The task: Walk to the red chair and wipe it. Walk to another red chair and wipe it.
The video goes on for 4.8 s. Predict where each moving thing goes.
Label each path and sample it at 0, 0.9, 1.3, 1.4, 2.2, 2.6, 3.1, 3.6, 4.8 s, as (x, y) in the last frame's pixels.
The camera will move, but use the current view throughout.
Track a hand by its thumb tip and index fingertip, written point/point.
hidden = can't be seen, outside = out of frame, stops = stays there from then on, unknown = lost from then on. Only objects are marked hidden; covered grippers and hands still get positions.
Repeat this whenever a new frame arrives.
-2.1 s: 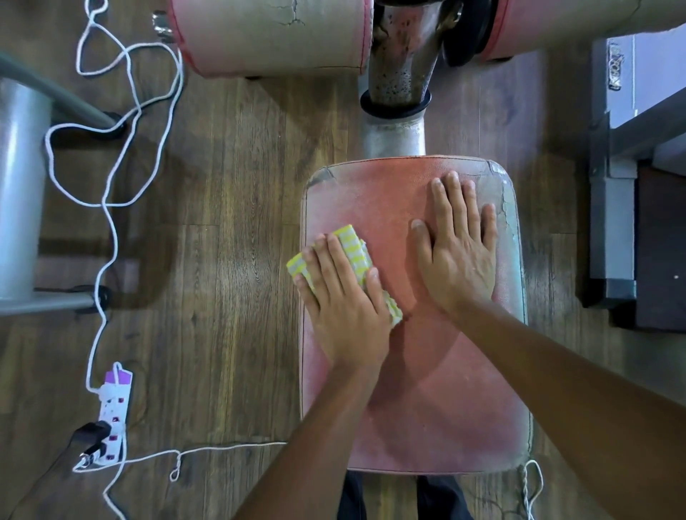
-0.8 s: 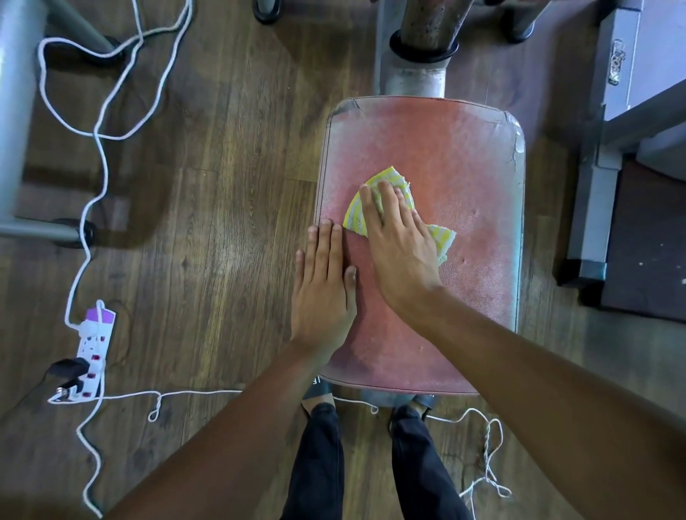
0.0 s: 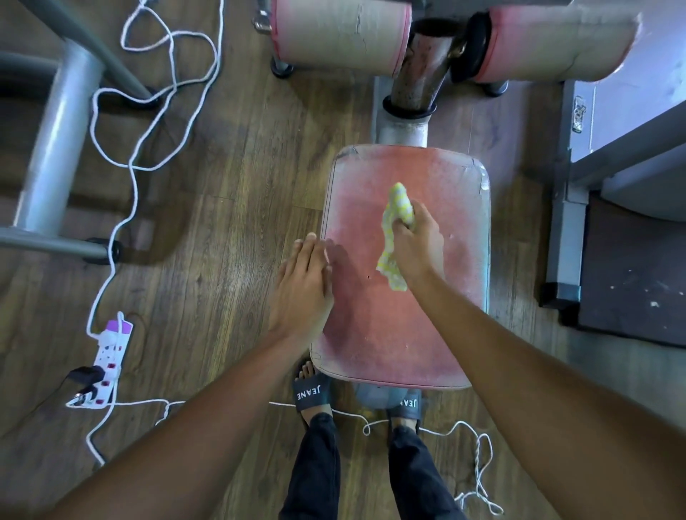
yellow striped cloth: (396, 236) outside hidden hidden hidden hidden hidden hidden outside
left hand: (323, 266)/(318, 240) outside unknown
right hand: (402, 228)/(392, 216) outside unknown

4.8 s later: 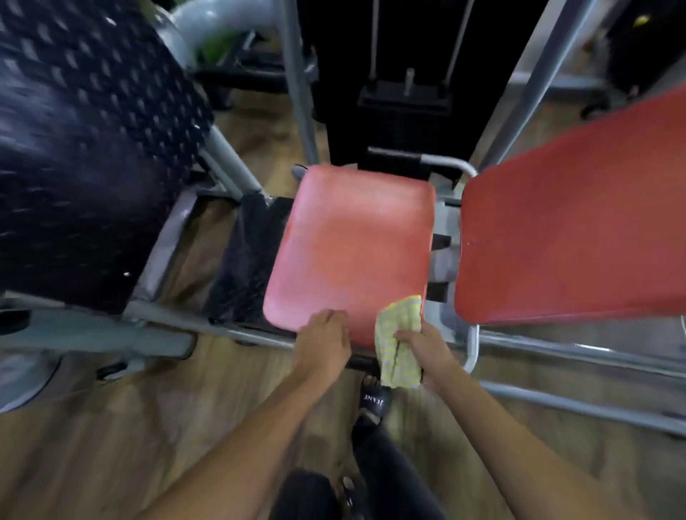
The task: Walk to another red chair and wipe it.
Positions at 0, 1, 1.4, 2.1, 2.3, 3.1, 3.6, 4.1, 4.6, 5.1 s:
yellow striped cloth: (399, 341) (377, 297) (394, 256) (412, 210) (413, 196) (376, 212) (366, 248) (360, 275) (345, 285) (348, 289)
left hand: (341, 327)/(344, 315) (339, 269)/(335, 249) (342, 248)/(338, 233) (351, 225)/(346, 206) (351, 226)/(346, 207) (337, 227)/(334, 211) (325, 247)/(323, 228) (325, 247)/(324, 228) (324, 246)/(322, 228) (360, 277)/(346, 266)
right hand: (397, 337)/(394, 327) (361, 307)/(359, 285) (379, 261)/(382, 242) (398, 207)/(408, 194) (399, 193)/(407, 180) (362, 220)/(363, 203) (352, 256)/(352, 238) (345, 283)/(347, 264) (344, 276)/(356, 262) (384, 270)/(387, 253)

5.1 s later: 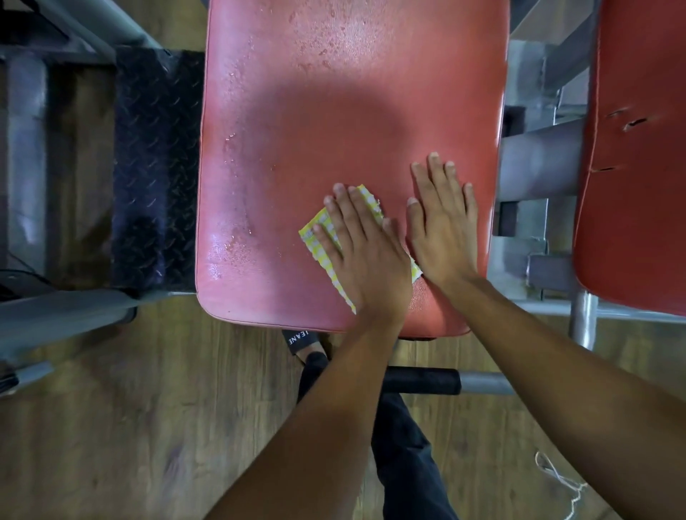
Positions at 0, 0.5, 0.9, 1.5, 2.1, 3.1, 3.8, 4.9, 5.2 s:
yellow striped cloth: (356, 244) (315, 253) (242, 243) (233, 193) (310, 186) (238, 98) (332, 54) outside outside
left hand: (378, 221)/(345, 197) (348, 244)/(336, 203) (273, 236)/(265, 192) (262, 180)/(230, 133) (339, 176)/(320, 131) (260, 78)/(235, 30) (364, 43)/outside outside outside
right hand: (419, 199)/(422, 163) (418, 199)/(421, 160) (416, 202)/(421, 161) (408, 170)/(412, 140) (402, 143)/(419, 106) (422, 101)/(426, 78) (420, 60)/(441, 23) outside outside

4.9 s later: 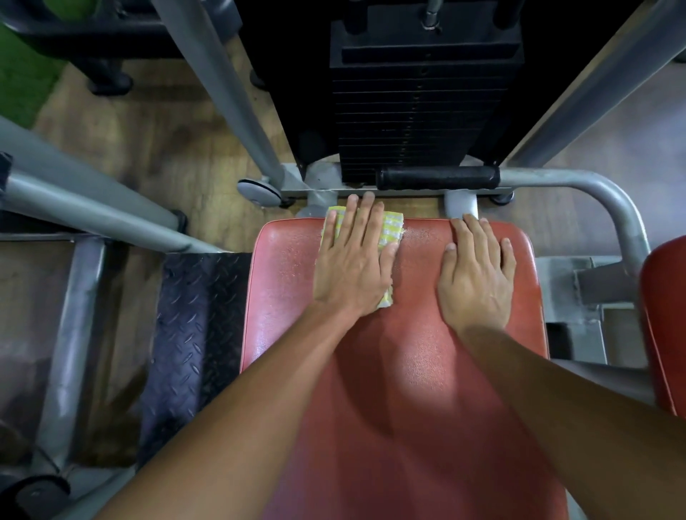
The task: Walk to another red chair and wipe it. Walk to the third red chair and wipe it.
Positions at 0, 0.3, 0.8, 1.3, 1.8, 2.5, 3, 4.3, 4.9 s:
yellow striped cloth: (361, 253) (322, 245) (281, 266) (280, 368) (317, 460) (329, 438) (329, 442) hidden hidden
left hand: (389, 241)/(371, 203) (345, 230)/(327, 197) (293, 250)/(258, 227) (296, 359)/(257, 330) (311, 448)/(285, 403) (234, 485)/(222, 439) (226, 493)/(226, 444) unknown
right hand: (459, 246)/(463, 219) (458, 245)/(462, 218) (458, 245)/(461, 217) (447, 285)/(450, 254) (364, 464)/(355, 423) (323, 463)/(315, 407) (328, 461)/(302, 407) unknown

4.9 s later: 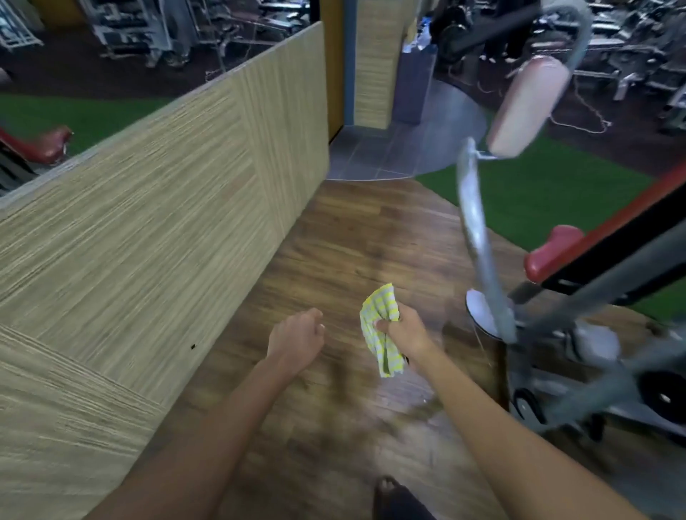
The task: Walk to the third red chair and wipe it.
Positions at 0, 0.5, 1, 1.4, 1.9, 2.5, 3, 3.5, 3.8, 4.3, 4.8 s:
yellow striped cloth: (382, 329) (330, 191) (336, 127) (382, 102) (468, 82) (546, 111) (560, 193) (551, 256) (554, 253) (556, 260) (585, 277)
left hand: (319, 317)/(320, 309) (295, 190)/(295, 191) (318, 120)/(320, 125) (365, 91)/(368, 96) (457, 71)/(460, 76) (551, 104)/(552, 111) (571, 182)/(573, 189) (578, 240)/(590, 246) stops
right hand: (376, 322)/(370, 311) (327, 188)/(324, 180) (335, 123)/(335, 117) (383, 99)/(383, 95) (467, 81)/(471, 76) (548, 108)/(555, 110) (571, 194)/(571, 194) (540, 250)/(563, 256) (550, 243)/(560, 255) (552, 251)/(564, 260) (583, 268)/(595, 280)

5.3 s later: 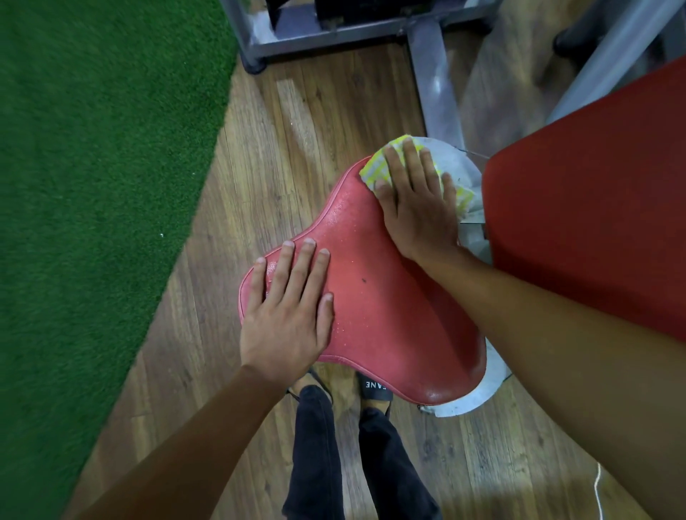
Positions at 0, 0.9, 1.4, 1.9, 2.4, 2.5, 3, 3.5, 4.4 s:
yellow striped cloth: (414, 180) (386, 247) (394, 301) (402, 312) (393, 321) (387, 323) (356, 333) (321, 303) (279, 273)
left hand: (322, 291)/(313, 248) (318, 287)/(305, 242) (323, 296)/(316, 250) (434, 314)/(409, 269) (422, 303)/(385, 272) (421, 312)/(388, 277) (395, 332)/(380, 285) (357, 296)/(329, 251) (304, 258)/(278, 222)
right hand: (383, 185)/(392, 152) (364, 275)/(353, 236) (367, 318)/(369, 272) (478, 280)/(458, 260) (465, 286)/(450, 268) (455, 297)/(446, 273) (413, 316)/(448, 281) (406, 292)/(441, 256) (370, 282)/(388, 243)

